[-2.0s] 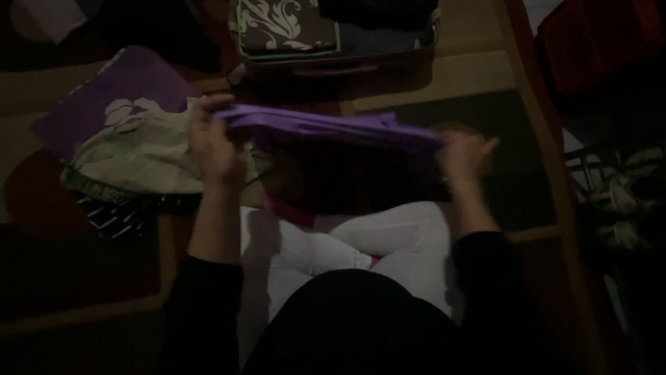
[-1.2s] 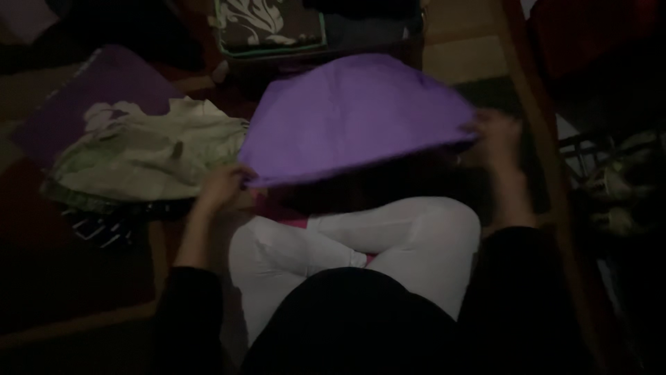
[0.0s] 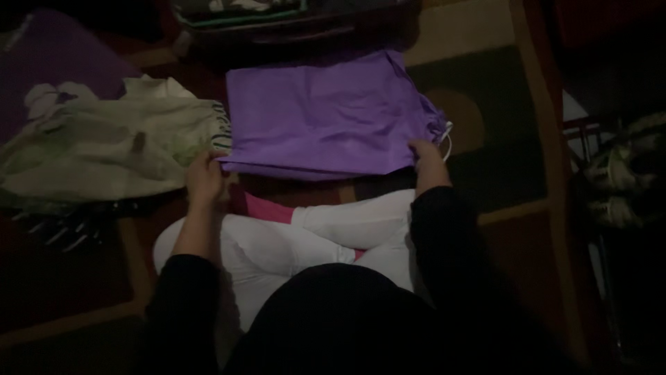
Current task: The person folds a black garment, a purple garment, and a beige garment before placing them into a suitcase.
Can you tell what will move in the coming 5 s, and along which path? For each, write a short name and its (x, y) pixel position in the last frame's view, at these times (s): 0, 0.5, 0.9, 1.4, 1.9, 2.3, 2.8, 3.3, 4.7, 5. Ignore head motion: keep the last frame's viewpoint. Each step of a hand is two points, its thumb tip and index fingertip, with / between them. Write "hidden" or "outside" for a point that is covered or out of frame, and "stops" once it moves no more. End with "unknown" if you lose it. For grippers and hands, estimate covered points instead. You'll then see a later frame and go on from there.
plain purple drawstring bag: (327, 117) (343, 130) (314, 121) (319, 122) (317, 128) (311, 120) (308, 135) (322, 127) (343, 130) (344, 132)
left hand: (213, 162)/(222, 156) (167, 160)/(172, 153) (238, 98)/(203, 73) (286, 196)/(285, 182) (269, 172)/(267, 169) (214, 183)/(222, 178) (220, 185)/(221, 185) (191, 162)/(200, 147) (262, 183)/(261, 179) (258, 182)/(257, 176)
right hand: (407, 138)/(418, 141) (492, 106)/(484, 93) (441, 85)/(472, 73) (415, 119)/(423, 108) (415, 100)/(422, 88) (415, 116)/(423, 106) (390, 157)/(396, 145) (434, 104)/(450, 79) (435, 158)/(450, 145) (429, 156)/(436, 153)

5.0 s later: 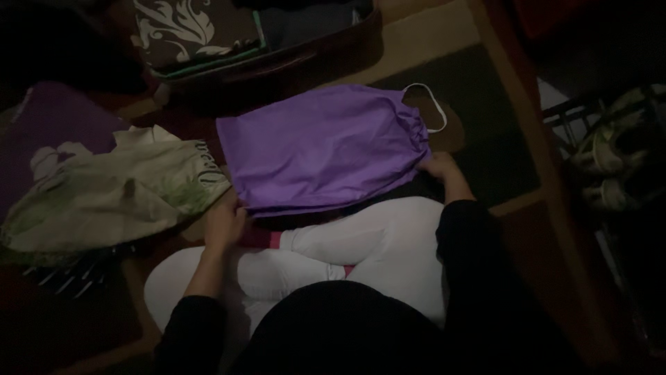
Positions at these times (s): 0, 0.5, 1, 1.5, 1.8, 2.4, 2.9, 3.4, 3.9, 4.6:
plain purple drawstring bag: (325, 150) (324, 150) (313, 121) (320, 112) (319, 158) (326, 161) (321, 160) (315, 159) (320, 163) (325, 159)
left hand: (241, 208)/(241, 203) (244, 211)/(245, 205) (135, 117)/(148, 108) (216, 212)/(222, 199) (251, 211)/(248, 196) (266, 232)/(261, 223) stops
right hand: (415, 164)/(423, 160) (416, 140)/(431, 126) (448, 61)/(444, 54) (449, 132)/(445, 126) (422, 163)/(421, 156) (420, 126)/(422, 135) (556, 84)/(606, 80) (315, 172)/(318, 176) (386, 142)/(388, 124) (402, 154)/(417, 147)

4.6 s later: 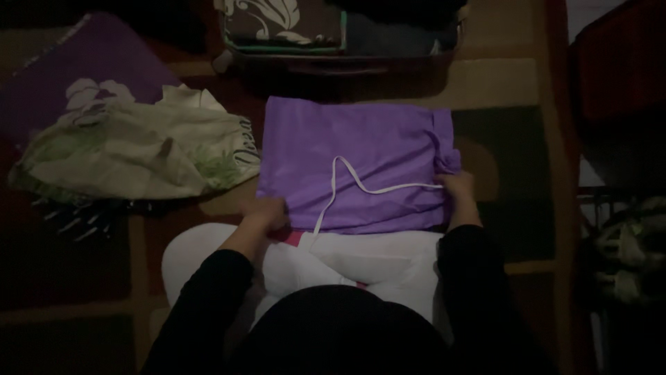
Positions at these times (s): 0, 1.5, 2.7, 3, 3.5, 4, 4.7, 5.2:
plain purple drawstring bag: (358, 166) (327, 164) (358, 115) (343, 149) stops
left hand: (285, 222)/(281, 210) (299, 170)/(291, 165) (313, 131)/(302, 111) (310, 186)/(288, 172) (318, 191)/(302, 188) (313, 204)/(296, 190) (318, 156)/(314, 135) (328, 165)/(328, 157)
right hand: (432, 179)/(446, 175) (361, 184)/(367, 171) (406, 154)/(419, 129) (390, 200)/(406, 171) (380, 216)/(381, 204) (388, 217)/(387, 211) (379, 205)/(383, 190) (363, 218)/(359, 202)

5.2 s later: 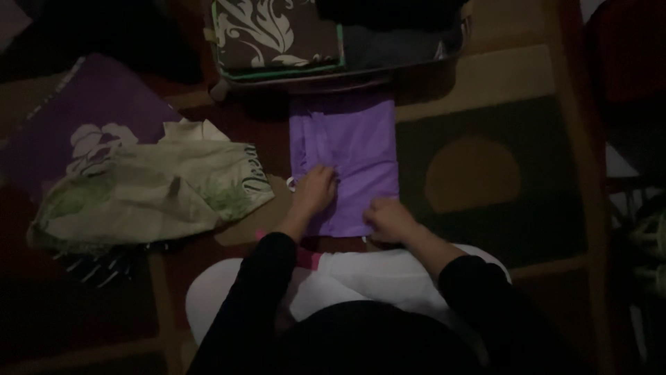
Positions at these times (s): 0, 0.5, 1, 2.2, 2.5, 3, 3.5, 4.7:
plain purple drawstring bag: (348, 165) (348, 176) (354, 170) (353, 152) (353, 158) (341, 163) (274, 13) (268, 2)
left hand: (334, 180)/(334, 172) (334, 191)/(329, 184) (316, 176)/(317, 169) (346, 183)/(345, 155) (337, 178)/(303, 153) (314, 153)/(314, 143) (246, 34)/(223, 17) (325, 58)/(320, 29)
right hand: (374, 232)/(369, 216) (371, 233)/(368, 227) (399, 147)/(403, 141) (353, 180)/(361, 152) (372, 170)/(395, 147) (391, 162)/(390, 160) (346, 32)/(360, 21) outside

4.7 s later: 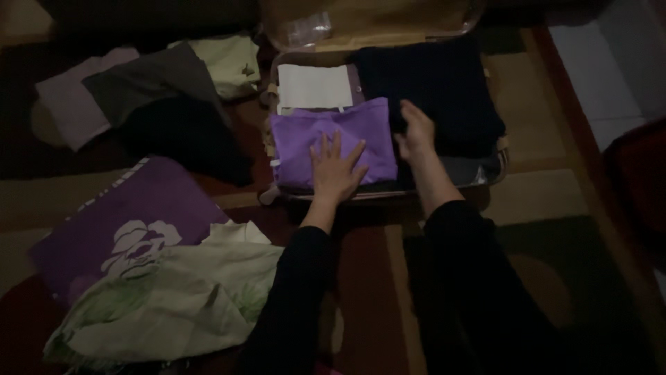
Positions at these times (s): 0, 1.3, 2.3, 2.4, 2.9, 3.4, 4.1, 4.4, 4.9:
plain purple drawstring bag: (332, 141) (331, 144) (337, 159) (335, 159) (330, 162) stops
beige cloth bag with green print: (175, 299) (175, 299) (175, 299) (175, 299) (175, 299) (180, 288) (399, 348) outside outside
left hand: (367, 168)/(364, 141) (341, 160)/(318, 127) (299, 183)/(300, 163) (293, 182)/(300, 160) (266, 271)/(252, 245) (247, 297)/(234, 287) (340, 373)/(338, 336) outside outside
right hand: (408, 107)/(407, 101) (350, 163)/(371, 126) (385, 181)/(388, 148) (382, 191)/(385, 148) (378, 247)/(387, 216) (340, 334)/(340, 308) (398, 310)/(387, 281) (404, 368)/(400, 347) outside/(441, 368)

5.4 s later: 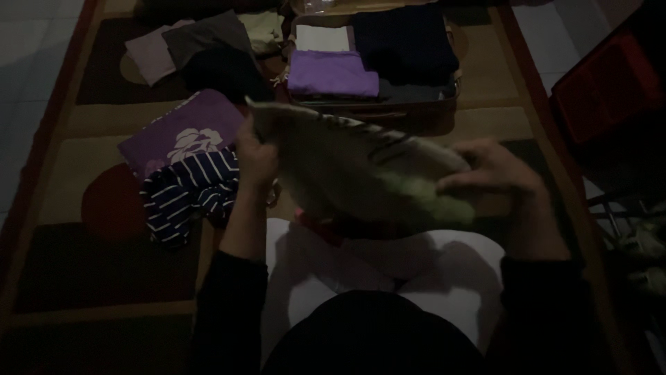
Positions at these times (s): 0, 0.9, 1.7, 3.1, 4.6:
beige cloth bag with green print: (356, 169) (382, 196) (378, 177) (368, 179) (338, 179)
left hand: (276, 138)/(286, 118) (314, 240)/(321, 235) (325, 158)/(311, 148) (308, 140)/(303, 137) (319, 182)/(321, 190)
right hand: (452, 188)/(449, 170) (470, 244)/(469, 243) (438, 164)/(456, 147) (433, 147)/(437, 140) (315, 201)/(324, 175)

